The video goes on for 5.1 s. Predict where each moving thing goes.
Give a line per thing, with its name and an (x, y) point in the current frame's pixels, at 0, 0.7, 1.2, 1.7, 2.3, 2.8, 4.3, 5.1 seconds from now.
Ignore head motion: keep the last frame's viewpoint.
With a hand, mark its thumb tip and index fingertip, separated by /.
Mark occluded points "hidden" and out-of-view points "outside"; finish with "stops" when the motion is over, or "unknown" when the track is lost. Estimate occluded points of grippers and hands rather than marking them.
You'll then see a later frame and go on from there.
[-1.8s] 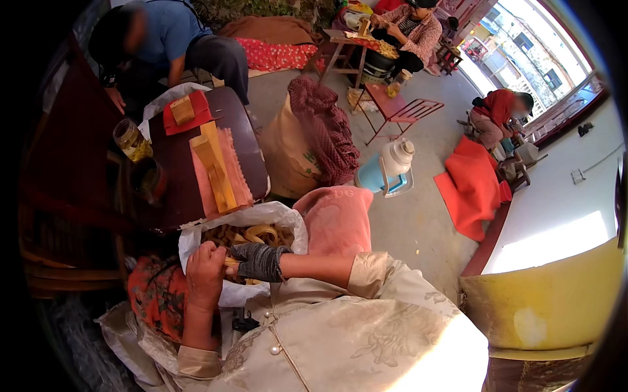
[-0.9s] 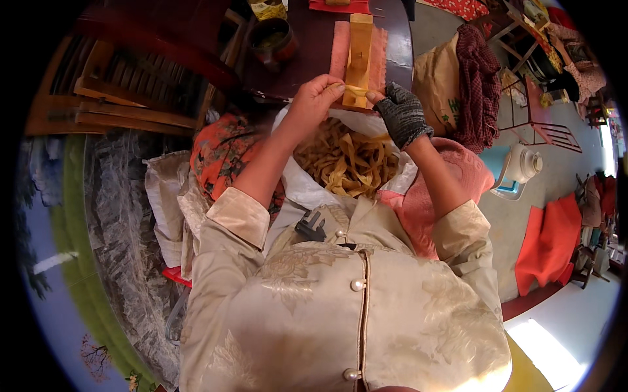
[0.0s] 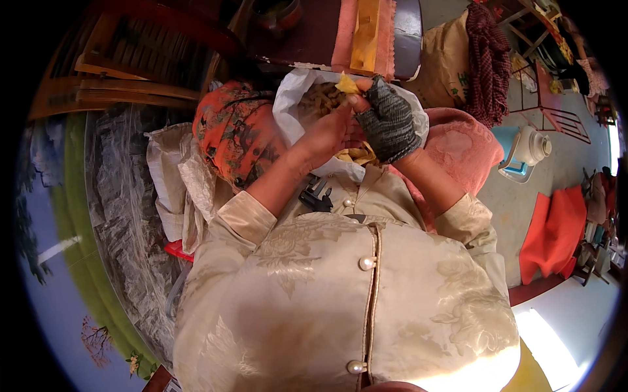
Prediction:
long yellow tofu skin strip: (347, 86) (353, 104) (338, 104) (331, 101) (358, 94) (354, 118) (369, 55) (337, 101)
left hand: (347, 101)/(369, 112) (341, 102)/(351, 91) (342, 96)/(339, 86) (322, 85)/(328, 82) (322, 87)/(318, 88) (343, 119)/(350, 110) (352, 50)/(349, 47) (348, 98)/(365, 101)
right hand: (352, 101)/(354, 86) (357, 97)/(350, 110) (346, 120)/(356, 103) (332, 123)/(336, 113) (402, 77)/(384, 96) (339, 127)/(355, 130) (379, 58)/(387, 57) (342, 112)/(348, 108)

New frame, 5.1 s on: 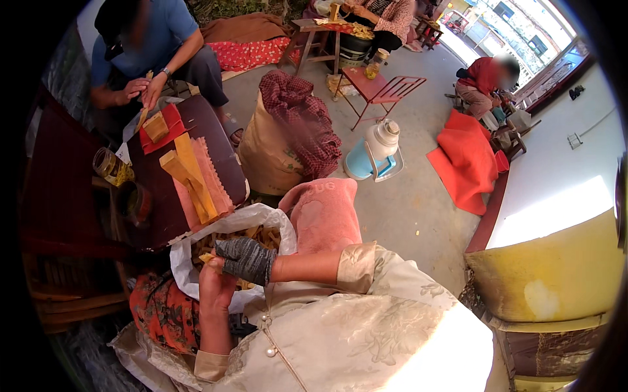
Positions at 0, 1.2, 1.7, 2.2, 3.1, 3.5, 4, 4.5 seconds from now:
long yellow tofu skin strip: (207, 258) (202, 265) (203, 249) (215, 256) (203, 216) (199, 197) (207, 213) (201, 266)
left hand: (213, 249)/(225, 240) (199, 262)/(196, 251) (207, 261)/(201, 256) (212, 261)/(207, 246) (196, 223)/(203, 218) (190, 203)/(195, 203) (209, 242)/(212, 241) (209, 253)/(218, 243)
right hand: (212, 266)/(216, 258) (211, 276)/(209, 269) (207, 247)/(216, 246) (211, 252)/(220, 250) (214, 209)/(227, 213) (205, 191)/(215, 195) (211, 212)/(218, 202) (208, 268)/(210, 263)

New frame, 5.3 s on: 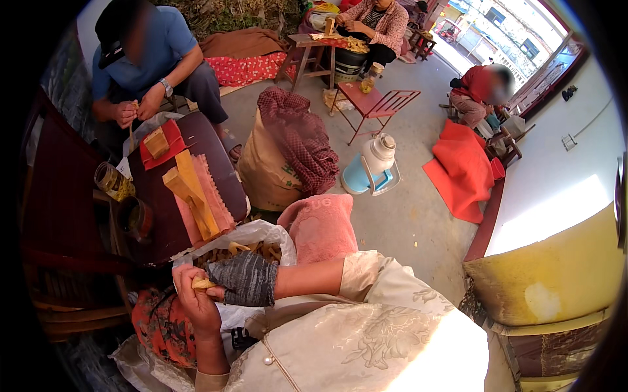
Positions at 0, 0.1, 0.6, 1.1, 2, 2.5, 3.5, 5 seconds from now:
long yellow tofu skin strip: (202, 283) (203, 275) (202, 272) (211, 265) (206, 238) (201, 209) (218, 263) (217, 248)
left hand: (199, 277)/(202, 272) (201, 277)/(206, 270) (198, 280)/(198, 274) (196, 279)/(190, 272) (200, 243)/(205, 236) (192, 216)/(197, 221) (231, 273)/(236, 268) (199, 261)/(195, 255)
right hand: (212, 293)/(212, 278) (212, 283)/(216, 270) (210, 274)/(207, 274) (220, 248)/(232, 254) (219, 233)/(232, 237) (209, 205)/(219, 209) (215, 261)/(219, 260) (230, 219)/(237, 228)

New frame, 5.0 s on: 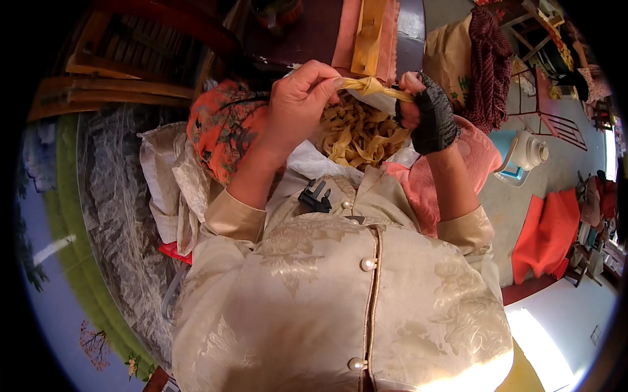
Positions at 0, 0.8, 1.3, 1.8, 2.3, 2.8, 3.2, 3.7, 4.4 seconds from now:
long yellow tofu skin strip: (371, 87) (346, 82) (368, 48) (375, 71) (347, 101) (352, 110) (353, 92) (358, 93) (381, 88)
left hand: (342, 84)/(341, 75) (334, 81)/(336, 72) (353, 44)/(354, 51) (352, 84)/(346, 77) (351, 104)/(365, 103) (333, 94)/(361, 79) (351, 88)/(358, 72) (351, 84)/(357, 81) (362, 98)/(357, 83)
right hand: (408, 74)/(405, 88) (360, 93)/(365, 90) (384, 51)/(389, 53) (380, 76)/(388, 73) (347, 115)/(349, 112) (353, 108)/(348, 107) (357, 100)/(357, 94) (368, 96)/(361, 97) (398, 67)/(397, 78)

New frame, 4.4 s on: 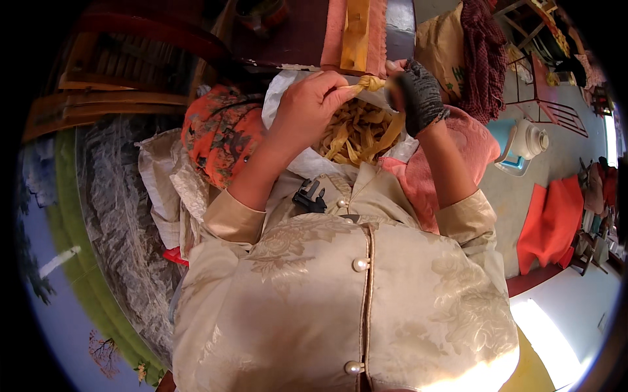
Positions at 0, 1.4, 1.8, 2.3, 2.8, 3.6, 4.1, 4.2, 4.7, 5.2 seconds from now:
long yellow tofu skin strip: (370, 84) (352, 47) (379, 61) (472, 132) (493, 195) (339, 117) (338, 101) (352, 99) (327, 112) (336, 123)
left hand: (350, 96)/(344, 81) (339, 44)/(338, 52) (355, 118)/(354, 87) (369, 143)/(366, 139) (366, 100)/(364, 123) (332, 90)/(362, 98) (346, 118)/(358, 116) (330, 113)/(347, 104) (338, 103)/(338, 99) (328, 124)/(339, 100)
right hand: (385, 62)/(386, 73) (360, 52)/(369, 56) (382, 59)/(379, 72) unknown

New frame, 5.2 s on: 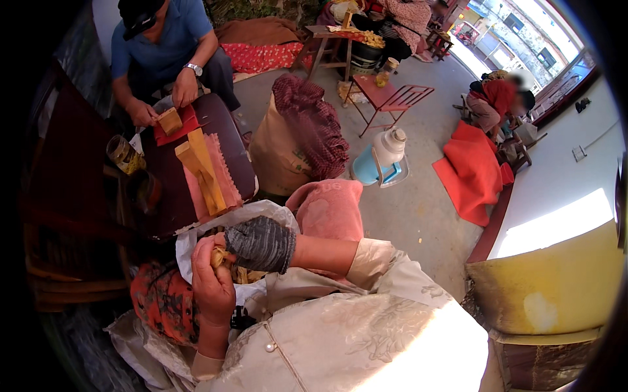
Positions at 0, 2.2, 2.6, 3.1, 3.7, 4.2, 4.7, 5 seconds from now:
long yellow tofu skin strip: (219, 257) (212, 208) (211, 187) (213, 231) (224, 236) (215, 237) (215, 233) (224, 232)
left hand: (215, 260)/(210, 242) (205, 208)/(208, 207) (201, 192)/(204, 195) (226, 239)/(237, 238) (216, 249)/(218, 234) (208, 242)/(208, 233) (215, 241)/(216, 237) (197, 244)/(197, 242)
right hand: (228, 260)/(219, 245) (221, 206)/(233, 209) (221, 188)/(226, 183) (216, 236)/(211, 227) (218, 230)/(222, 234) (226, 244)/(224, 231) (223, 239)/(218, 233) (247, 203)/(245, 216)

